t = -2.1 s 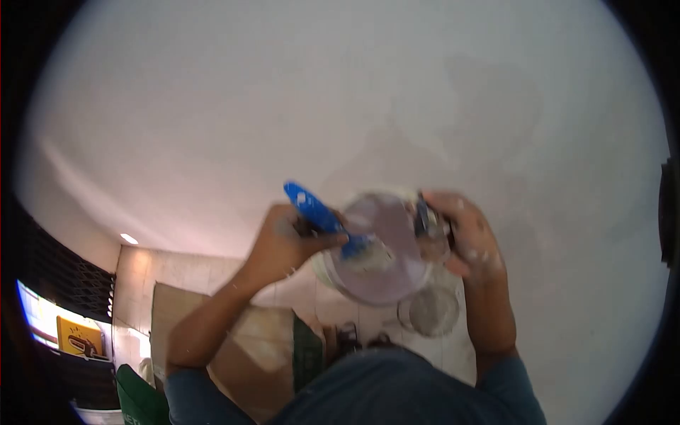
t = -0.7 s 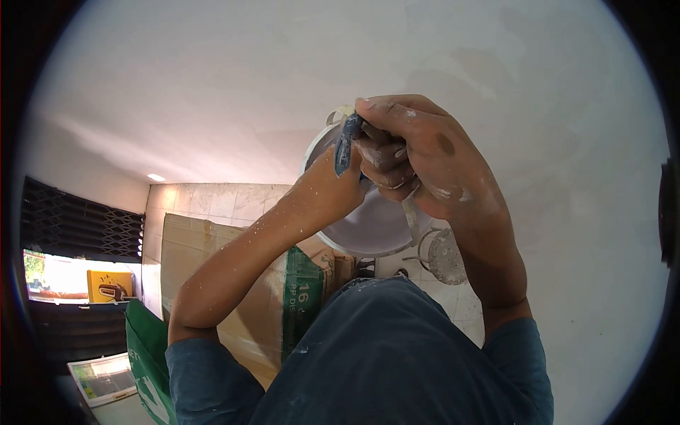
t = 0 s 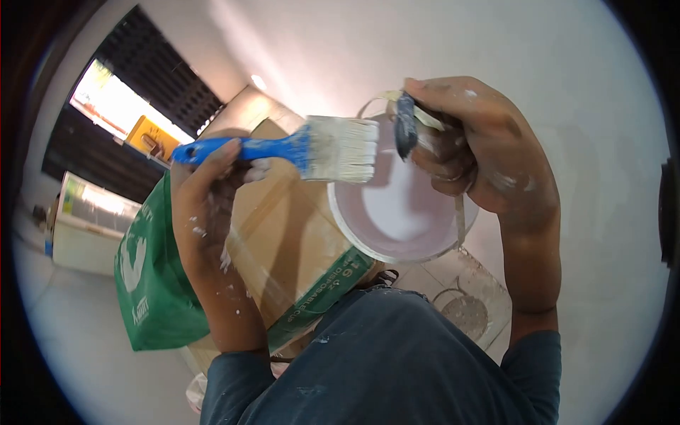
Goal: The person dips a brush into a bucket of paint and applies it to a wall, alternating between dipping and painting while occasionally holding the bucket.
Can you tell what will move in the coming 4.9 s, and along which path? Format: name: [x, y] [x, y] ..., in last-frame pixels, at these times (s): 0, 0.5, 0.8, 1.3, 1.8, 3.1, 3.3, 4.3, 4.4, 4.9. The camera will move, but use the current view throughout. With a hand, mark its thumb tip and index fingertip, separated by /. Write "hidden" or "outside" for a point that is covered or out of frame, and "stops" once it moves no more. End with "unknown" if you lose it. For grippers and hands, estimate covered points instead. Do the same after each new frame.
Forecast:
blue-handled paintbrush: [285, 150] [186, 209] [196, 203] [245, 178] [229, 179] [487, 172] [520, 144] outside outside [512, 30]
white plastic paint bucket: [402, 191] [230, 181] [226, 188] [253, 195] stops
left hand: [241, 147]/[252, 140] [148, 233]/[158, 220] [164, 209]/[171, 203] [242, 179]/[241, 179] [225, 175]/[226, 180] [427, 167]/[466, 166] [479, 143]/[498, 151] outside unknown
right hand: [417, 75]/[460, 132] [215, 112]/[237, 119] [246, 114]/[252, 131] [295, 142]/[296, 150] [302, 144]/[302, 147] [593, 264]/[588, 259] [617, 278]/[614, 273] unknown

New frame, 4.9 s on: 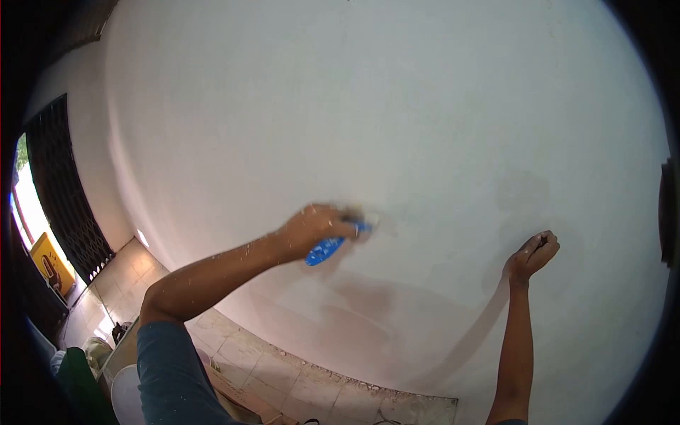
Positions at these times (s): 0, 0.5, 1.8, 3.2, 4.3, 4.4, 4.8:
blue-handled paintbrush: [345, 234] [337, 176] [332, 285] [326, 319] [318, 261] [325, 273] [331, 329]
left hand: [343, 235]/[360, 238] [340, 182]/[357, 171] [332, 294]/[343, 290] [323, 326]/[326, 326] [323, 256]/[329, 254] [327, 279]/[328, 278] [330, 329]/[332, 328]

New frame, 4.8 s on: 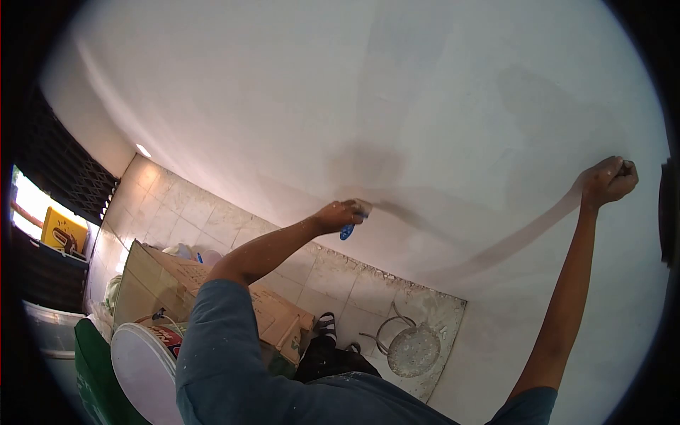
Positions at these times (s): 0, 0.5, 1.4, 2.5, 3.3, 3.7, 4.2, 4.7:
blue-handled paintbrush: [355, 218] [354, 194] outside hidden hidden outside [388, 269] [372, 398]
left hand: [353, 218]/[356, 217] [358, 198]/[357, 199] outside unknown
right hand: [619, 155]/[624, 160] [619, 155]/[624, 159] [623, 160]/[627, 159] [619, 164]/[622, 161] [621, 171]/[624, 173] [620, 171]/[627, 173] [492, 253]/[495, 244] [372, 409]/[367, 396]

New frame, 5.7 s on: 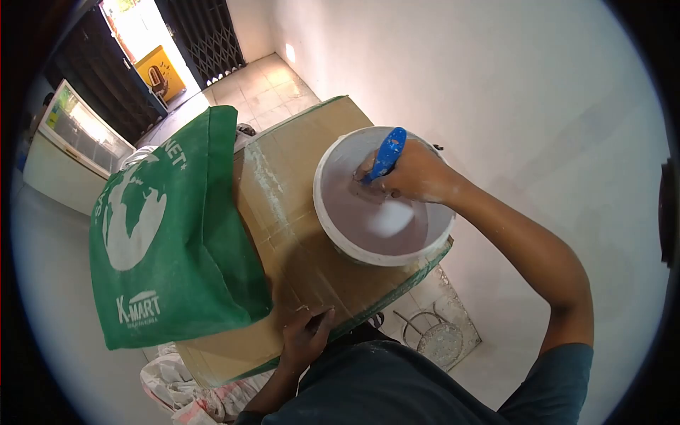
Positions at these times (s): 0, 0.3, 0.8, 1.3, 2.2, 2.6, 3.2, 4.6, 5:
blue-handled paintbrush: [380, 165] [367, 173] [423, 140] [525, 200] [620, 143] [598, 184] [578, 180] [535, 202] [573, 182]
left hand: [330, 315]/[328, 312] [324, 309]/[324, 307] [324, 307]/[321, 304] [375, 313]/[370, 313] [481, 299]/[466, 306] [493, 291]/[483, 293] [482, 289]/[477, 286] [451, 297]/[455, 294] [435, 306]/[439, 303]
right hand: [381, 182]/[367, 175] [370, 185]/[358, 182] [425, 150]/[419, 144] [541, 203]/[519, 186] [622, 146]/[620, 137] [604, 183]/[601, 179] [583, 185]/[581, 182] [535, 201]/[534, 197] [573, 181]/[573, 174]

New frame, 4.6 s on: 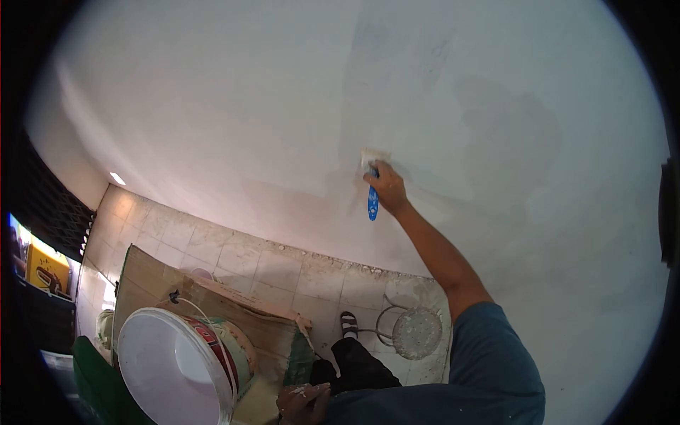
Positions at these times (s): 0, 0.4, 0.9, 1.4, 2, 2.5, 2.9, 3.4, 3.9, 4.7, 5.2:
blue-handled paintbrush: [374, 181] [397, 131] [372, 195] [422, 68] [392, 135] [393, 94] [393, 55] [391, 4] [374, 94] outside [368, 191]
left hand: [323, 389]/[321, 389] [314, 405]/[312, 405] [322, 400]/[317, 400] [310, 409]/[309, 408] [313, 406]/[313, 407] unknown
right hand: [373, 180]/[368, 177] [397, 129]/[390, 122] [369, 192]/[367, 191] [416, 78]/[407, 71] [391, 136]/[388, 134] unknown

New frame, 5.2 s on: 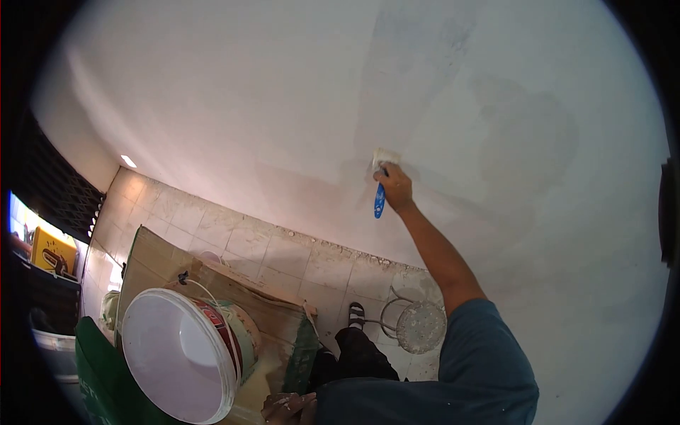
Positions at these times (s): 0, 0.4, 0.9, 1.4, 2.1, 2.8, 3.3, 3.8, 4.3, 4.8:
blue-handled paintbrush: [382, 181] [375, 144] [345, 183] [421, 1] [495, 0] outside outside [387, 296] [394, 329] [419, 314]
white plastic paint bucket: [188, 354] [188, 354] [188, 354] [188, 354] [188, 354] [188, 354] [188, 354] [188, 354] [185, 362] [214, 403]
left hand: [308, 399]/[306, 398] [292, 411]/[289, 410] [290, 412]/[290, 409] [292, 405]/[269, 404] [288, 374]/[273, 380] [255, 378]/[247, 387] outside [97, 359]/[99, 347] [106, 312]/[124, 301] [135, 354]/[122, 366]
right hand: [381, 177]/[377, 176] [372, 143]/[367, 140] [349, 183]/[345, 183] outside [497, 4]/outside outside outside [378, 293]/[379, 292] [389, 327]/[389, 325] [409, 313]/[410, 310]

